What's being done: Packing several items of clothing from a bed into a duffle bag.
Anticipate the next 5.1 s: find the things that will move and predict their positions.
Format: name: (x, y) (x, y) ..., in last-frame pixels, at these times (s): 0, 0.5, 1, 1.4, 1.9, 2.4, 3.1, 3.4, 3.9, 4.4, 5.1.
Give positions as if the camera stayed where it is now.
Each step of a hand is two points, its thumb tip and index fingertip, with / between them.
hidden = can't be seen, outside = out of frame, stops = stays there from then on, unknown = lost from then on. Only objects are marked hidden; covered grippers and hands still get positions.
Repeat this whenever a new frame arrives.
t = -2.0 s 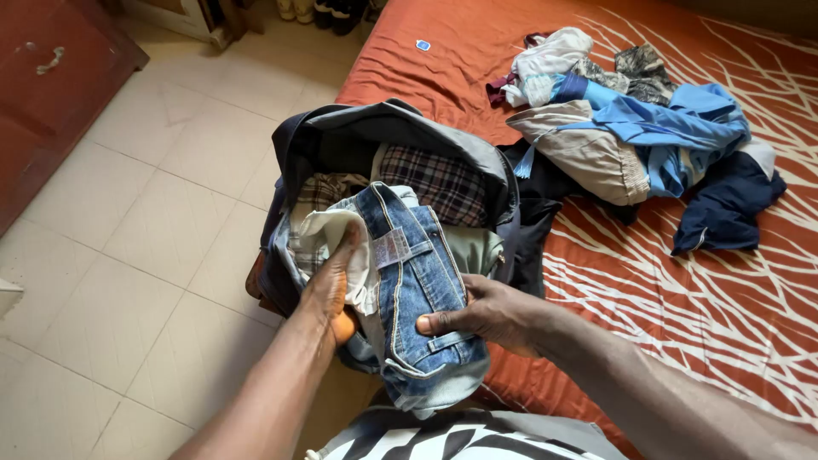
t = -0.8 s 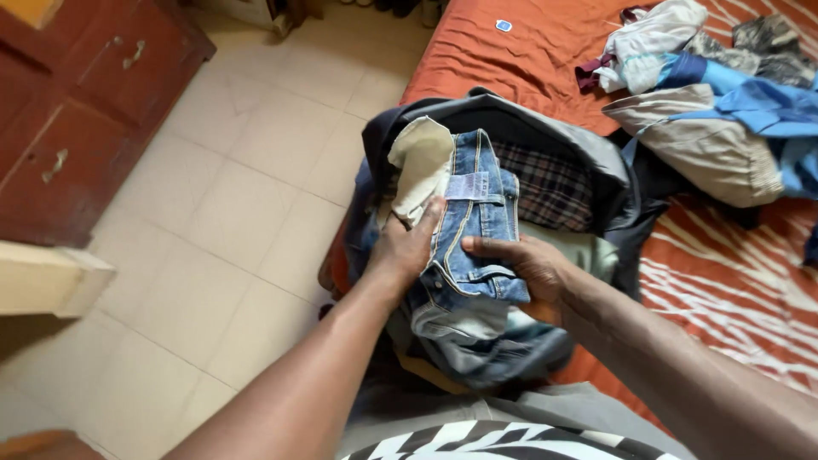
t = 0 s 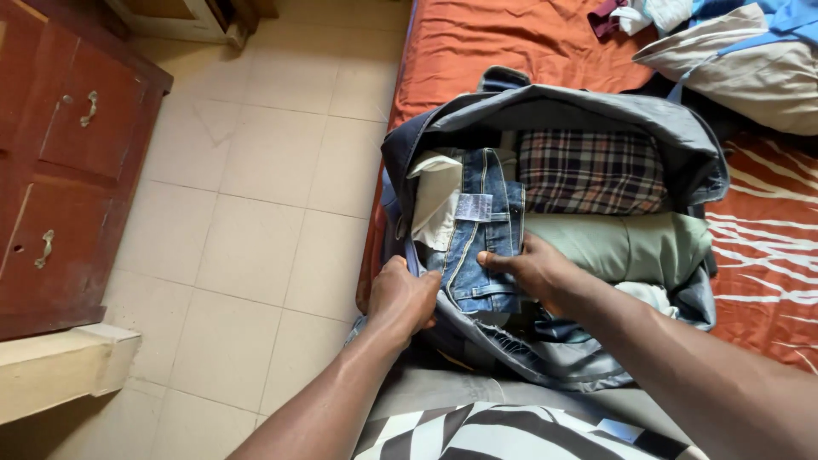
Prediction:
folded blue jeans: (473, 236) (463, 223) (461, 232) (436, 248) (433, 249) (443, 232) (460, 251) stops
navy duffle bag: (547, 236) (558, 235) (549, 234) (534, 238) (526, 232) (548, 237) (548, 246) (573, 256) (582, 269) (588, 272) (636, 254)
left hand: (434, 274)/(413, 275) (443, 271)/(424, 259) (423, 214)/(367, 189) (386, 173)/(391, 146) (405, 211)/(354, 163) (420, 291)/(428, 307) (476, 299)/(402, 298) (500, 334)/(444, 340) (597, 361)/(577, 365) (597, 347)/(600, 357) (815, 247)/(799, 239)
right hand: (479, 256)/(483, 250) (471, 276)/(487, 212) (478, 245)/(527, 171) (446, 264)/(437, 240) (441, 287)/(438, 203) (470, 293)/(452, 213) (602, 404)/(597, 358) (682, 369)/(661, 354) (731, 392)/(704, 378) (744, 400)/(719, 379) (760, 221)/(740, 233)

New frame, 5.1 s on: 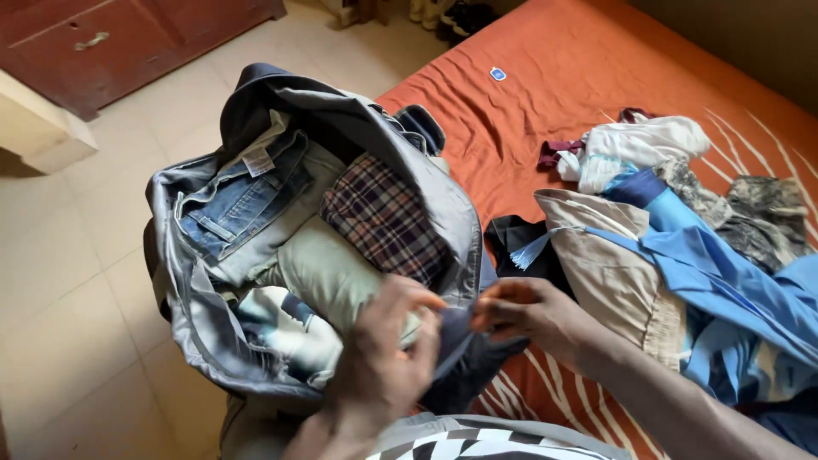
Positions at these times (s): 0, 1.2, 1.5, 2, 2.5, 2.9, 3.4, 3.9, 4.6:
navy duffle bag: (320, 249) (331, 231) stops
rolled black garment: hidden (570, 263) (666, 143) (551, 137) (550, 173) (544, 183) (516, 224) (401, 236) (293, 195)
left hand: (434, 317)/(434, 306) (556, 313)/(535, 303) (603, 148)/(649, 177) (594, 97)/(593, 102) (506, 139)/(517, 143) (482, 124)/(495, 114) (442, 172)/(459, 159) (350, 242)/(356, 223) (186, 241)/(263, 237)
right hand: (487, 302)/(481, 311) (602, 232)/(598, 226) (734, 156)/(728, 106) (675, 136)/(635, 116) (591, 149)/(553, 135) (630, 126)/(570, 139) (568, 124)/(500, 174) (404, 146)/(354, 193) (329, 123)/(324, 120)

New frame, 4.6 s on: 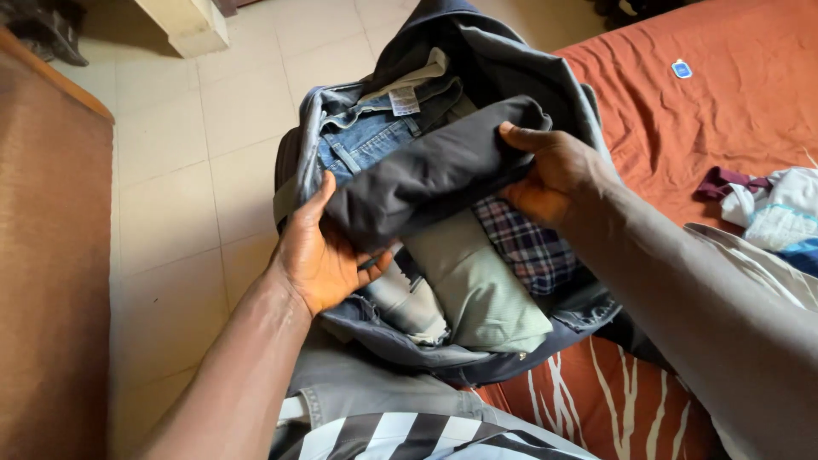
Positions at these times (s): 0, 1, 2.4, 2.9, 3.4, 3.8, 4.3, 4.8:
rolled black garment: (435, 172) (407, 166) (435, 193) stops
beige shorts: (760, 262) (760, 262) (760, 262) (760, 369) (804, 334) (754, 327) (749, 311) (765, 333)
left hand: (334, 168)/(389, 196) (414, 225)/(389, 171) outside (812, 453)/(756, 405) outside/(791, 393) (816, 360)/(765, 338) (772, 333)/(775, 304) (767, 300)/(782, 285)
right hand: (505, 123)/(497, 117) (422, 222)/(422, 153) outside (802, 450)/outside outside outside/(813, 313) (789, 385)/(782, 349) outside

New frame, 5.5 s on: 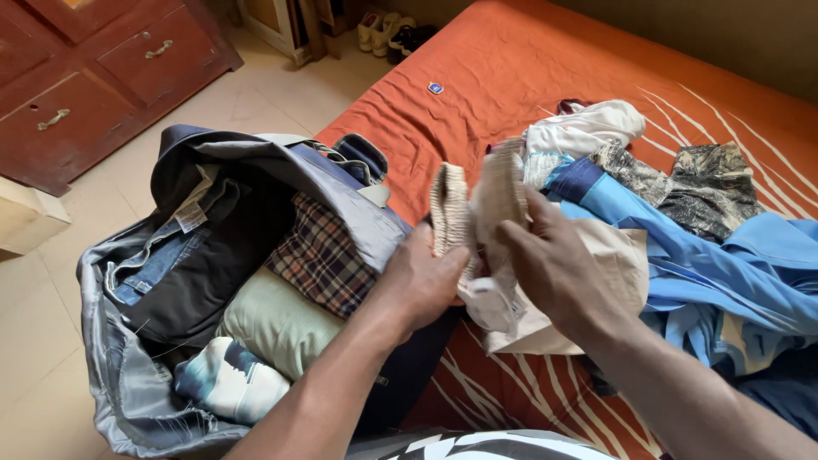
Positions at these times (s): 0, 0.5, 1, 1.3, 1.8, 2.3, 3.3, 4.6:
beige shorts: (530, 268) (495, 273) (458, 233) (513, 265) (531, 241) (523, 115) (528, 274) (548, 286)
left hand: (461, 246)/(462, 240) (425, 190)/(452, 198) (302, 124)/(411, 135) (466, 209)/(479, 215) (478, 160)/(492, 181) (457, 36)/(469, 42) (492, 292)/(483, 302) (477, 277)/(477, 258)
right hand: (508, 219)/(494, 203) (480, 224)/(449, 211) (515, 169)/(497, 150) (583, 183)/(563, 182) (682, 87)/(610, 116) (660, 119)/(623, 133) (594, 278)/(575, 284) (621, 266)/(606, 252)

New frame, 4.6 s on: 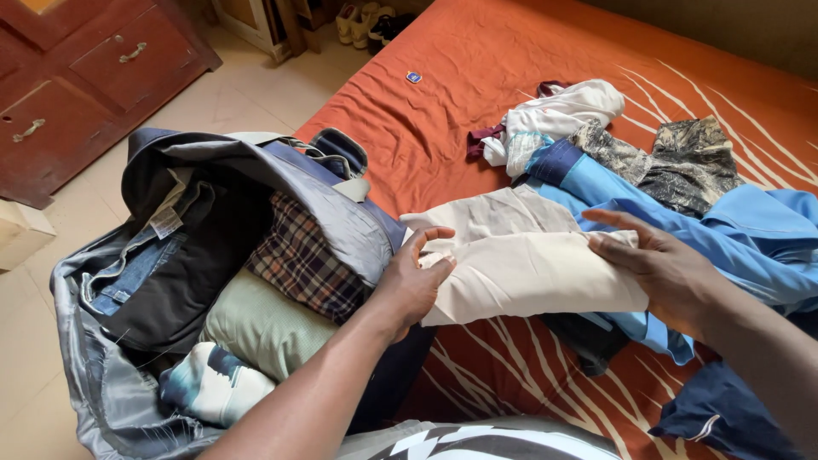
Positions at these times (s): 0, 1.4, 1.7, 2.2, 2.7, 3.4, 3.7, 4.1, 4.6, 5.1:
beige shorts: (521, 262) (523, 281) (529, 272) (553, 308) (545, 287) (549, 246) (537, 217) (505, 192) (398, 210) (286, 263)
left hand: (454, 259)/(454, 241) (456, 254)/(458, 233) (478, 286)/(469, 244) (477, 280)/(481, 274) (456, 218)/(471, 217) (495, 273)/(472, 207) (465, 242)/(453, 213) (431, 220)/(420, 193) (341, 250)/(331, 225) (230, 318)/(238, 282)
right hand: (594, 237)/(581, 225) (614, 234)/(588, 233) (605, 297)/(585, 239) (639, 263)/(616, 263) (664, 247)/(633, 232) (639, 207)/(622, 179) (628, 184)/(610, 164) (600, 144)/(591, 127) (477, 110)/(465, 107) (346, 130)/(337, 136)

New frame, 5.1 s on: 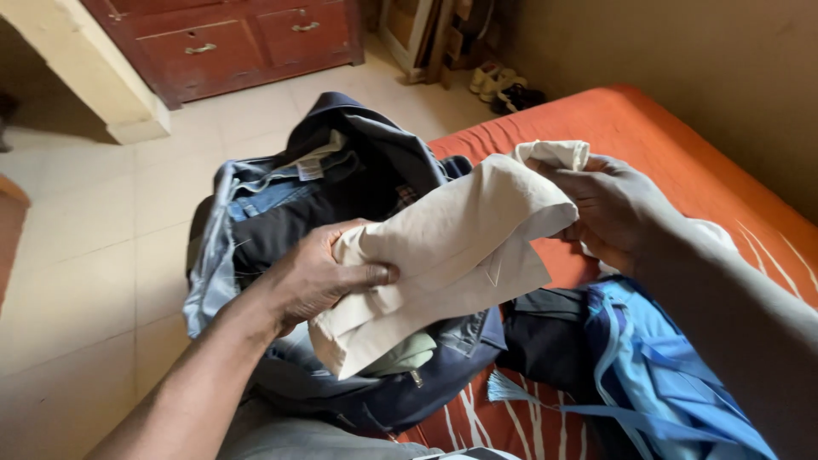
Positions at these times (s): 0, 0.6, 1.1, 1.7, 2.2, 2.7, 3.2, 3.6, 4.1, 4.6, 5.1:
beige shorts: (441, 256) (336, 233) (320, 219) (324, 187) (338, 182) (335, 183) (336, 182) (336, 199) (325, 215) stops
left hand: (393, 279)/(400, 253) (301, 279)/(306, 257) (277, 241)/(271, 204) (315, 219)/(308, 170) (351, 229)/(323, 179) (352, 222)/(322, 180) (352, 227)/(321, 181) (357, 250)/(335, 200) (375, 265)/(353, 224) (401, 323)/(376, 260) (421, 313)/(411, 248)
right hand: (542, 173)/(523, 174) (415, 121)/(391, 145) (379, 191)/(384, 185) (384, 182)/(397, 131) (355, 225)/(365, 169) (354, 219)/(360, 166) (361, 225)/(365, 168) (393, 266)/(396, 226) (405, 288)/(400, 246) (437, 313)/(419, 279) (471, 316)/(455, 288)

